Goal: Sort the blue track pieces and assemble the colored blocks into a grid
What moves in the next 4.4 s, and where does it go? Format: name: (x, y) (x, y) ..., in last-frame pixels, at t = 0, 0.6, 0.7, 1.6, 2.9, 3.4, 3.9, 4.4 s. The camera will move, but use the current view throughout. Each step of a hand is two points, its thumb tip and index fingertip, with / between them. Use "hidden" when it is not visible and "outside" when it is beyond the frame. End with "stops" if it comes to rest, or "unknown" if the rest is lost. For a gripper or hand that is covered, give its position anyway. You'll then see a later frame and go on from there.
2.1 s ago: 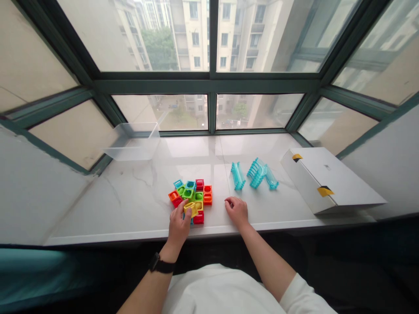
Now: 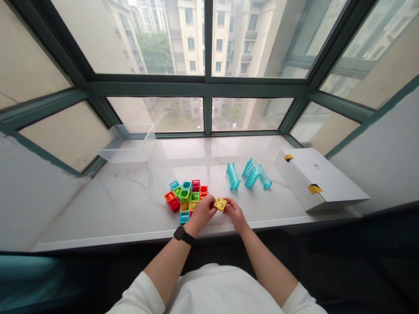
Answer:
yellow cube block: (221, 204) (238, 199) (241, 199) (237, 200) stops
blue cube block: (187, 186) (187, 186) (187, 186) (187, 186) (187, 186) (201, 202) (217, 205) (219, 207)
green cube block: (184, 194) (184, 194) (184, 194) (184, 194) (182, 194) (191, 207) (188, 204) (187, 204)
left hand: (214, 207)/(215, 206) (213, 204)/(216, 204) (214, 204)/(216, 204) (214, 204)/(216, 204) (187, 196)/(181, 188) (190, 207)/(189, 199) stops
right hand: (226, 204)/(222, 200) (237, 204)/(240, 195) (241, 203)/(243, 194) (239, 205)/(239, 192) (252, 201)/(253, 194) (210, 205)/(211, 191) (216, 211)/(219, 199) (217, 214)/(221, 201)

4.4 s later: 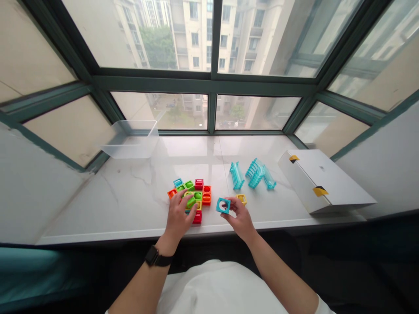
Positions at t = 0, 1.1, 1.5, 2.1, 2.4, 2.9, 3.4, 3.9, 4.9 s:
blue cube block: (223, 206) (225, 214) (241, 208) (270, 200) (262, 198) (257, 197) stops
left hand: (195, 204)/(194, 196) (222, 215)/(225, 205) (221, 219)/(224, 210) (232, 216)/(235, 210) (235, 209)/(232, 196) (237, 202)/(236, 192) stops
right hand: (221, 213)/(225, 200) (226, 221)/(227, 209) (237, 217)/(244, 210) (265, 202)/(273, 204) (257, 200)/(265, 203) (252, 200)/(260, 198) stops

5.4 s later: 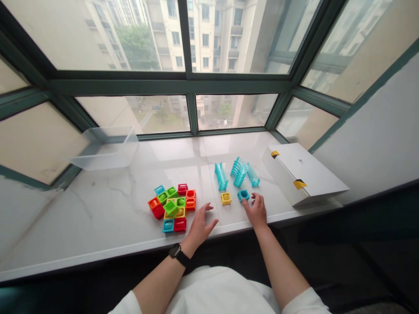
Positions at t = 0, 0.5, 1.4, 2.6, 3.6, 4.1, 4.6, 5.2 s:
green cube block: (171, 208) (171, 208) (170, 208) (205, 214) (210, 216) (210, 216) (208, 218) (212, 214)
left hand: (214, 219)/(210, 203) (198, 240)/(200, 238) (174, 214)/(165, 203) (205, 217)/(203, 213) (208, 219)/(211, 217) (212, 224)/(213, 219) (208, 220)/(210, 221) (216, 226)/(209, 213)
right hand: (244, 199)/(251, 194) (232, 214)/(231, 214) (208, 222)/(208, 226) (213, 222)/(210, 214) (212, 216)/(213, 219) (212, 217)/(214, 221) (212, 218)/(212, 216) (215, 217)/(218, 218)

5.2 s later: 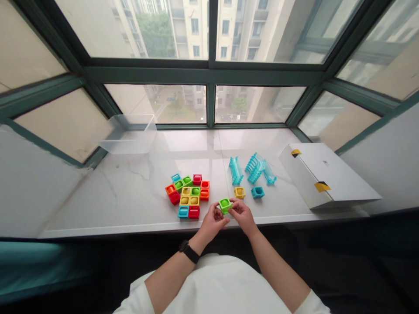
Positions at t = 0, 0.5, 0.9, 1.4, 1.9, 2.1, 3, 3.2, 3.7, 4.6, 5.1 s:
green cube block: (225, 206) (233, 211) (245, 208) stops
left hand: (229, 217)/(221, 204) (232, 219)/(231, 210) (236, 218)/(235, 206) (238, 217)/(237, 206) (238, 216)/(237, 206) (238, 217)/(237, 206) (238, 217)/(237, 206) (238, 217)/(237, 205) (212, 228)/(213, 226) (182, 193)/(180, 187) (196, 193)/(189, 183)
right hand: (228, 209)/(231, 210) (236, 218)/(237, 203) (247, 214)/(247, 203) (247, 214)/(244, 202) (247, 216)/(245, 201) (247, 216)/(245, 201) (247, 214)/(245, 200) (247, 216)/(245, 201) (263, 206)/(262, 198) (201, 218)/(194, 210) (199, 220)/(196, 213)

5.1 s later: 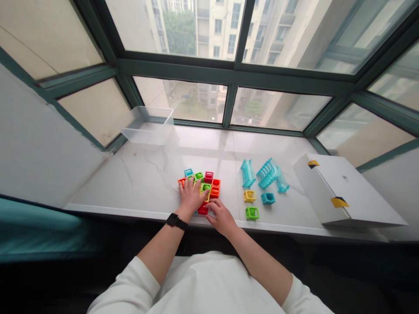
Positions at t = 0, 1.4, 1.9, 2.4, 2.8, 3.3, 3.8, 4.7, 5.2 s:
red cube block: (204, 208) (228, 202) (226, 204) (220, 206) (221, 208) (254, 211) (280, 210) (271, 215) (271, 215)
left hand: (207, 190)/(201, 179) (205, 187)/(201, 178) (219, 206)/(221, 198) (215, 206)/(218, 208) (217, 208)/(221, 206) (238, 214)/(243, 203) (244, 218)/(243, 203) (245, 218)/(247, 208) (245, 218)/(247, 208)
right hand: (207, 216)/(205, 209) (227, 208)/(233, 199) (227, 210)/(231, 202) (226, 216)/(229, 202) (228, 213)/(225, 210) (258, 216)/(262, 201) (284, 215)/(287, 206) (276, 221)/(275, 209) (276, 221)/(275, 209)

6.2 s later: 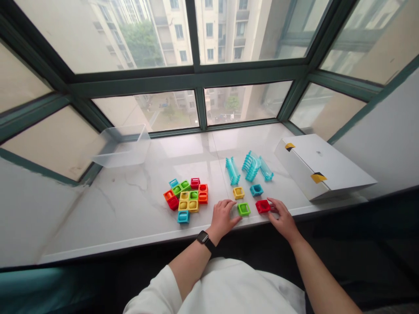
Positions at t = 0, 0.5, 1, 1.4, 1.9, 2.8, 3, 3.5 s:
orange cube block: (203, 197) (203, 197) (203, 197) (204, 199) (205, 201) (212, 199) (210, 199) (205, 202)
left hand: (240, 218)/(238, 204) (210, 209)/(211, 205) (192, 194)/(192, 187) (198, 196)/(203, 190) (198, 196)/(203, 189) (198, 196)/(202, 190) (201, 200)/(204, 192) (199, 202)/(203, 198)
right hand: (270, 212)/(267, 199) (269, 200)/(268, 193) (211, 201)/(206, 192) (210, 203)/(204, 200) (212, 205)/(209, 205) (215, 204)/(219, 203) (213, 206)/(215, 205) (211, 211)/(210, 207)

